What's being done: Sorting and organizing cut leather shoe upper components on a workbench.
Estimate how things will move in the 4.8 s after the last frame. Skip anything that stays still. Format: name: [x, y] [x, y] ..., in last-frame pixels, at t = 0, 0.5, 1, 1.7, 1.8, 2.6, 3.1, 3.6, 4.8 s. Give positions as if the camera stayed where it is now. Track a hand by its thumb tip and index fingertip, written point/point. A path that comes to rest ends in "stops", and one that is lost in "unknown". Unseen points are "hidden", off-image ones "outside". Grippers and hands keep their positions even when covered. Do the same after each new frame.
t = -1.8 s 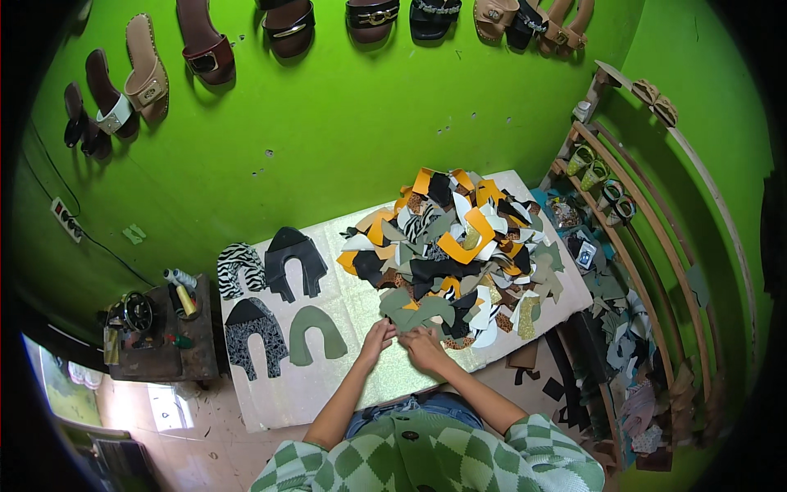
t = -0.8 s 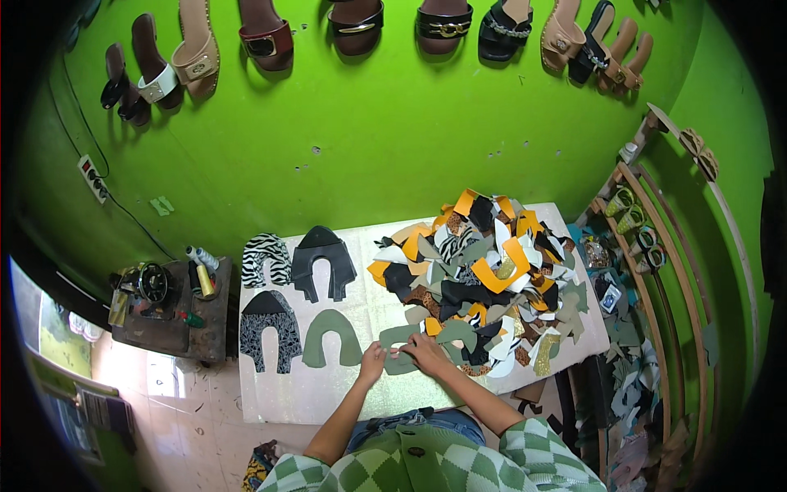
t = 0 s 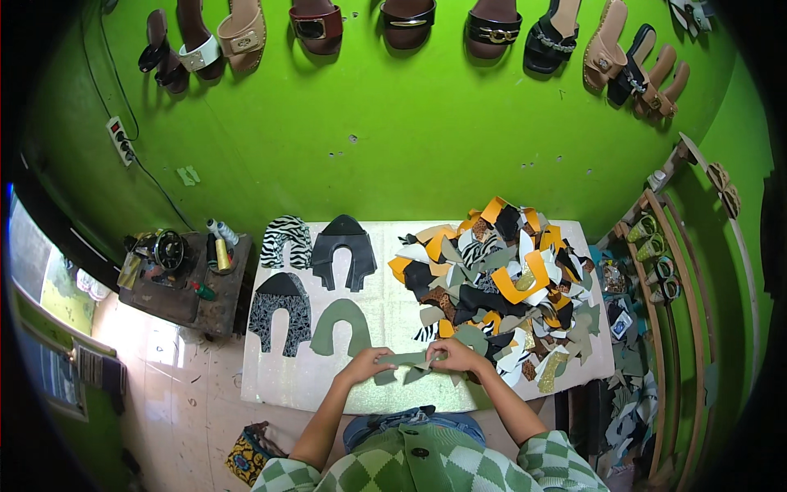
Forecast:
olive green leather toe cap: [454, 375] [429, 356] [412, 361] [402, 351] stops
left hand: [395, 369]/[396, 361] [391, 371]/[391, 357] [404, 355]/[403, 352] [391, 358]/[386, 355] [388, 357]/[384, 355] [386, 359]/[384, 357] [386, 366]/[388, 356] [399, 383]/[398, 363] [395, 383]/[396, 364]
right hand: [431, 367]/[429, 362] [436, 362]/[438, 359] [414, 360]/[415, 354] [418, 360]/[423, 355] [419, 360]/[425, 358] [420, 359]/[428, 358] [420, 364]/[421, 354] [415, 378]/[411, 362] [423, 376]/[422, 365]

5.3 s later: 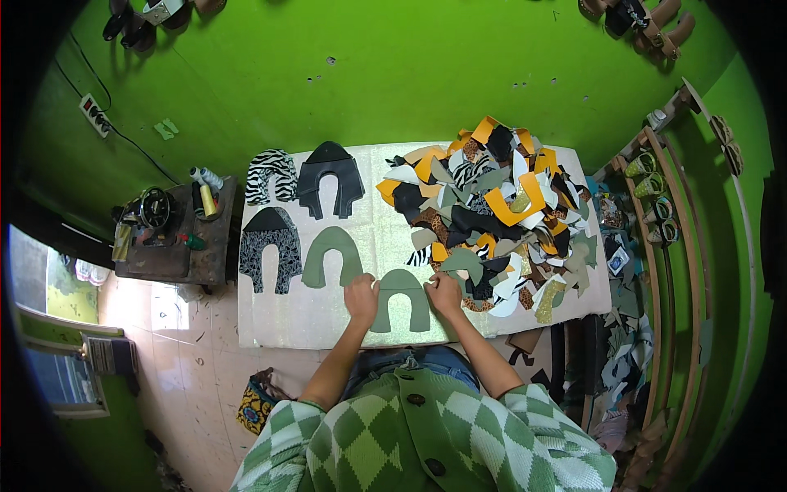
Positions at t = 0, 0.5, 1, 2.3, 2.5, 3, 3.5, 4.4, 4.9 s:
olive green U-shaped leather piece: [401, 293] [399, 291] [393, 289] [336, 250] stops
olive green leather toe cap: [400, 279] [399, 279] [392, 275] [335, 237] stops
left hand: [378, 286]/[373, 283] [382, 289]/[373, 288] [373, 287]/[370, 285] [322, 248]/[320, 241] [328, 258]/[328, 247] [335, 266]/[329, 244] [339, 265]/[332, 243] [407, 256]/[406, 235] [464, 237]/[450, 226]
right hand: [429, 284]/[433, 280] [417, 287]/[424, 286] [410, 284]/[417, 285] [355, 248]/[355, 237] [346, 261]/[339, 246] [348, 266]/[344, 245] [350, 267]/[342, 247] [450, 235]/[462, 203] [470, 233]/[473, 233]

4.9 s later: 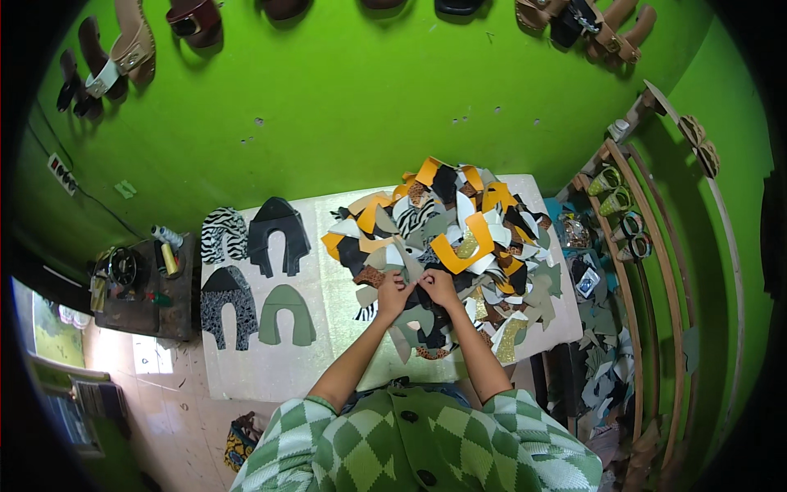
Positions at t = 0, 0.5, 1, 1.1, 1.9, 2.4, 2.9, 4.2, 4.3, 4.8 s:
olive green U-shaped leather piece: [411, 268] [414, 260] [385, 286] [376, 304] [368, 340] stops
olive green leather toe cap: hidden hidden hidden hidden [405, 317] [376, 339] [360, 330] stops
left hand: [414, 285]/[400, 274] [427, 287]/[406, 257] [370, 290]/[375, 283] [362, 307]/[367, 300] [348, 359]/[344, 339] [362, 335]/[359, 326] [350, 335]/[347, 333] [345, 339]/[342, 334] stops
right hand: [419, 281]/[423, 280] [423, 255]/[422, 259] [395, 293]/[404, 242] [388, 305]/[388, 266] [412, 326]/[410, 302] [378, 336]/[383, 328] [376, 331]/[374, 325] [378, 333]/[383, 329] stops

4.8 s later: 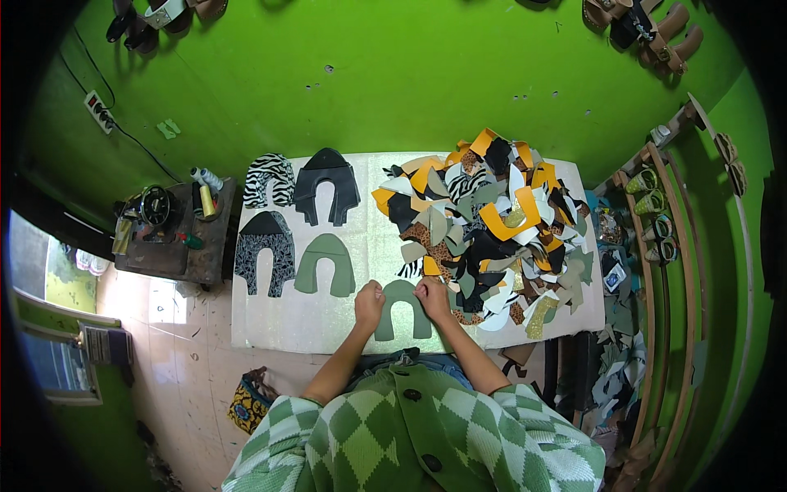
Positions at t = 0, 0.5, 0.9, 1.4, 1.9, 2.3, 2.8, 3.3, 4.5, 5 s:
olive green U-shaped leather piece: [401, 299] [400, 299] [400, 299] [400, 299] [400, 299] [400, 299] [402, 297] [361, 272] [326, 256] [326, 256]
olive green leather toe cap: [398, 288] [399, 287] [399, 287] [399, 287] [399, 287] [399, 287] [400, 285] [361, 259] [327, 242] [327, 242]
left hand: [381, 296]/[379, 291] [382, 304]/[384, 297] [395, 323]/[391, 300] [396, 320]/[391, 297] [395, 317]/[392, 296] [392, 312]/[387, 295] [379, 300]/[375, 293] [339, 268]/[340, 267] [318, 271]/[322, 262] [323, 281]/[324, 263]
right hand: [415, 295]/[420, 291] [413, 310]/[407, 297] [410, 314]/[405, 296] [423, 313]/[418, 295] [432, 314]/[425, 295] [425, 306]/[423, 292] [421, 292]/[425, 294] [385, 268]/[386, 270] [345, 276]/[338, 256] [364, 277]/[360, 252]

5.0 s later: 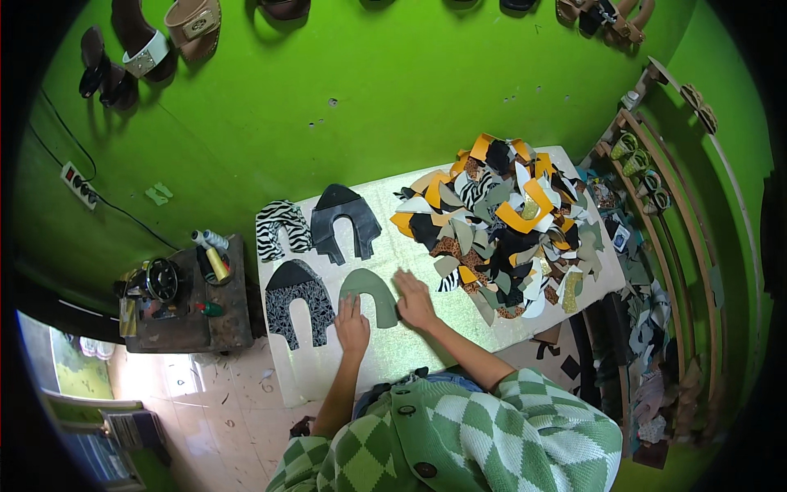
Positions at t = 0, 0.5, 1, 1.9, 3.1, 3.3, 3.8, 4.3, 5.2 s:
olive green U-shaped leather piece: hidden hidden [484, 231] [444, 289] [449, 300] [452, 302] [449, 323] [441, 311] [447, 306]
leopard print leather piece: [467, 260] [467, 260] [467, 260] [467, 260] [478, 278] [491, 281] stops
left hand: [361, 318]/[357, 299] [413, 319]/[414, 302] [429, 307]/[426, 294] [438, 295]/[437, 285] [442, 291]/[448, 282] [443, 292]/[440, 287] [427, 334]/[423, 330] [429, 340]/[432, 314] [435, 335]/[427, 309]
right hand: [403, 302]/[393, 280] [488, 286]/[492, 264] [478, 248]/[480, 244] [461, 326]/[451, 321] [455, 308]/[452, 288] [460, 303]/[458, 295] [463, 318]/[461, 318] [458, 332]/[448, 313] [498, 280]/[502, 270]

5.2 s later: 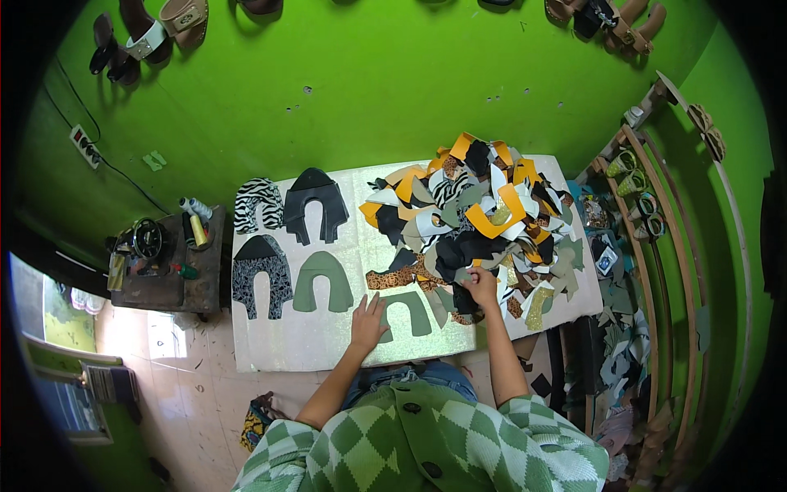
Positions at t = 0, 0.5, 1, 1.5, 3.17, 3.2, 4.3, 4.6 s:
olive green leather toe cap: [464, 276] [425, 292] [405, 265] [418, 271] [404, 274] [405, 274] [395, 291] [395, 292]
olive green leather toe cap: hidden hidden [445, 269] [432, 277] [413, 253] stops
left hand: [388, 328]/[384, 301] [412, 304]/[408, 287] [393, 274]/[389, 268] [409, 281]/[409, 275] [397, 262]/[397, 250] [399, 264]/[398, 251] [380, 300]/[377, 298] [378, 301]/[371, 294]
right hand: [461, 284]/[468, 274] [447, 292]/[447, 287] [450, 278]/[454, 272] [430, 284]/[433, 270] [421, 276]/[420, 268] [421, 276]/[420, 271] [410, 293]/[417, 291] [412, 294]/[418, 291]

